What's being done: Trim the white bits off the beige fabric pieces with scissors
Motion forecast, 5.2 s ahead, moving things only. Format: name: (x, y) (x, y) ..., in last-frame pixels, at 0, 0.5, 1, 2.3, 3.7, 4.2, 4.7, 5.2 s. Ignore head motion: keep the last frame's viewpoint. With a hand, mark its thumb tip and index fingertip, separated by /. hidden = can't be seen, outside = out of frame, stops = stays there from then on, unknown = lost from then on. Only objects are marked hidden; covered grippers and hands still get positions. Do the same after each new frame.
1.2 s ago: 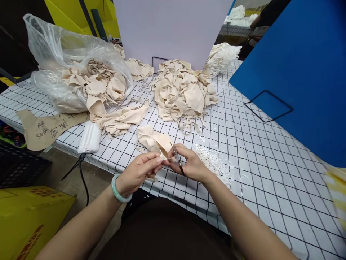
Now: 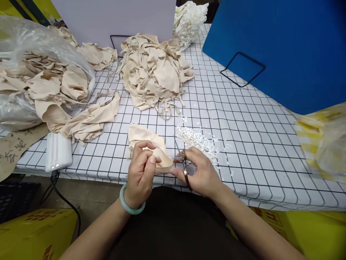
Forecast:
metal scissors: (182, 159) (172, 166) (171, 166) (197, 149) (159, 140) (160, 162) (162, 165) (163, 164)
beige fabric piece: (149, 144) (145, 142) (146, 141) (153, 159) (140, 142) (137, 154) (132, 152) (132, 152)
left hand: (151, 156)/(160, 163) (155, 160)/(165, 169) (159, 162)/(168, 168) (159, 146)/(162, 149) (140, 159)/(150, 162) (140, 157)/(152, 165) (147, 162)/(153, 172) (150, 164)/(158, 172)
right hand: (168, 170)/(176, 165) (159, 179)/(180, 178) (158, 179)/(179, 180) (181, 154)/(187, 150) (143, 155)/(149, 151) (150, 177)/(165, 172) (151, 179)/(171, 176) (150, 180)/(170, 178)

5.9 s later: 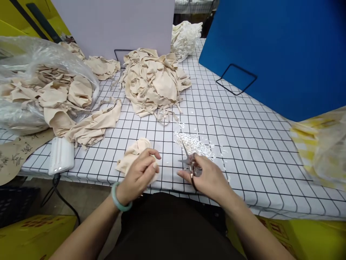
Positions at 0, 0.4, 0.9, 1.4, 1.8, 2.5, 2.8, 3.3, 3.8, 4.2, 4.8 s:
metal scissors: (190, 160) (140, 164) (196, 98) (189, 148) (194, 156) (191, 160) (200, 161) (137, 196) (136, 209) (136, 195) (164, 153)
beige fabric piece: (134, 155) (141, 158) (146, 81) hidden hidden hidden hidden hidden hidden hidden hidden
beige fabric piece: (105, 118) (105, 118) (105, 118) (105, 118) (105, 118) (128, 148) (124, 143) (125, 142) (129, 146) (130, 145) (126, 147)
left hand: (153, 161)/(154, 173) (134, 172)/(141, 167) (152, 118)/(144, 107) (206, 148)/(202, 135) (155, 122)/(152, 115) (135, 149)/(146, 148) (167, 152)/(164, 152) (106, 132)/(110, 131) (119, 142)/(116, 145) (130, 148)/(128, 152) (148, 163)/(156, 172)
right hand: (178, 172)/(189, 169) (146, 174)/(144, 169) (187, 103)/(198, 107) (189, 161)/(187, 157) (184, 159)/(191, 165) (179, 165)/(186, 163) (187, 164)/(192, 163) (140, 204)/(142, 187) (138, 217)/(136, 196) (141, 199)/(138, 184) (149, 162)/(157, 155)

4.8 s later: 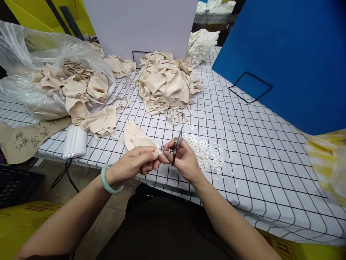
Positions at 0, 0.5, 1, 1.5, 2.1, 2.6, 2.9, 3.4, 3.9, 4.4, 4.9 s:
metal scissors: (176, 147) (183, 124) (172, 136) (180, 158) (182, 168) (183, 170) (191, 171) (214, 164) (179, 141) (183, 121) (183, 131)
beige fabric piece: (138, 139) (170, 151) (155, 153) (146, 150) (153, 150) (153, 151) (158, 152) (158, 152) (150, 142) (158, 132) (161, 133)
left hand: (160, 153)/(167, 163) (155, 150)/(159, 161) (159, 136)/(163, 147) (161, 151)/(170, 159) (172, 160)/(176, 170) (174, 161)/(179, 172) (184, 162)/(188, 172) (177, 166)/(178, 180) (138, 93)/(139, 104) (141, 103)/(139, 105) (151, 140)/(149, 143)
right hand: (160, 154)/(168, 148) (167, 138)/(173, 132) (154, 148)/(163, 142) (171, 169)/(179, 163) (174, 179)/(188, 179) (174, 179)/(192, 184) (183, 177)/(200, 186) (197, 170)/(202, 163) (166, 145)/(173, 141) (172, 129)/(179, 124) (179, 139)/(182, 132)

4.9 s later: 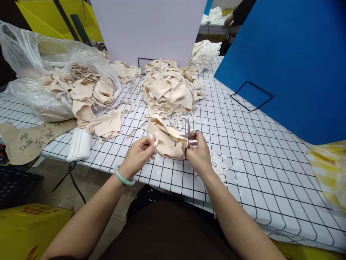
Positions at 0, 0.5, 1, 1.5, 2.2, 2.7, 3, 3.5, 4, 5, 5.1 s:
metal scissors: (189, 137) (172, 152) (179, 146) (168, 154) (191, 173) (193, 173) (194, 174) (207, 177) (190, 176) (176, 124) (168, 140)
beige fabric piece: (168, 139) (161, 145) (161, 147) (163, 148) (167, 151) (169, 150) (169, 150) (177, 152) (170, 161) (167, 81) hidden
beige fabric piece: (107, 124) (107, 124) (107, 124) (107, 124) (107, 124) (107, 124) (107, 124) (107, 124) (107, 124) (114, 124) (136, 126)
left hand: (157, 144)/(155, 148) (160, 172)/(162, 167) (154, 160)/(154, 160) (150, 151)/(159, 161) (185, 163)/(186, 175) (188, 165)/(192, 177) (188, 166)/(194, 176) (205, 168)/(207, 179) (167, 175)/(168, 158) (142, 124)/(145, 126) (149, 140)/(153, 142)
right hand: (184, 144)/(188, 138) (166, 161)/(166, 153) (171, 156)/(174, 149) (150, 160)/(158, 157) (181, 185)/(196, 186) (183, 183)/(199, 187) (183, 183)/(201, 188) (197, 179)/(215, 193) (181, 184)/(184, 165) (168, 128)/(170, 122) (163, 145)/(162, 137)

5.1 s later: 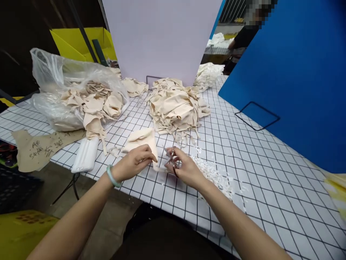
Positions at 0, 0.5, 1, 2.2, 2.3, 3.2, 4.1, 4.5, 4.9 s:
metal scissors: (172, 159) (171, 169) (176, 186) (195, 199) (190, 190) (189, 205) (193, 205) (212, 208) (238, 204)
beige fabric piece: (142, 142) (150, 157) (159, 165) (164, 172) (165, 171) (168, 171) (169, 171) (175, 174) (171, 176)
left hand: (153, 157)/(157, 160) (155, 171)/(154, 172) (162, 188)/(162, 196) (176, 189)/(184, 203) (177, 190)/(187, 205) (180, 194)/(180, 209) (188, 197)/(192, 211) (212, 199)/(214, 213) (208, 220)/(201, 222)
right hand: (167, 163)/(166, 155) (160, 176)/(161, 166) (166, 194)/(165, 184) (179, 200)/(182, 191) (172, 197)/(177, 194) (176, 218)/(195, 222) (182, 211)/(202, 224) (201, 207)/(218, 227) (214, 201)/(222, 197)

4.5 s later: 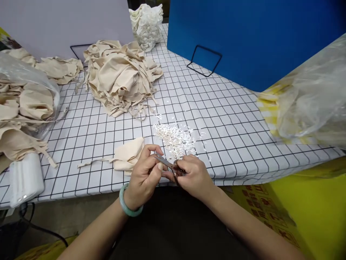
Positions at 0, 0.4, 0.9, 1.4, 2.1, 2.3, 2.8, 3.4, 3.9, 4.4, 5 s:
metal scissors: (172, 167) (192, 152) (126, 172) (122, 132) (135, 153) (143, 167) (147, 170) (148, 172) (175, 157) (130, 183) (118, 104)
beige fabric piece: (129, 155) (129, 158) (125, 160) (124, 173) (125, 180) (124, 191) (126, 187) (122, 179) (126, 165) (124, 169) (104, 70)
left hand: (162, 162)/(168, 172) (166, 181)/(162, 185) (113, 169)/(120, 170) (101, 181)/(111, 189) (103, 166)/(119, 172) (112, 169)/(127, 174) (125, 173)/(137, 178) (131, 173)/(143, 181) (157, 160)/(164, 170) (120, 183)/(127, 168) (123, 103)/(123, 93)
right hand: (161, 172)/(181, 178) (173, 160)/(182, 152) (127, 177)/(128, 174) (109, 159)/(113, 150) (121, 172)/(128, 162) (132, 183)/(147, 174) (134, 187)/(158, 181) (135, 188)/(160, 183) (164, 164)/(183, 172) (137, 186)/(133, 185) (121, 113)/(121, 112)

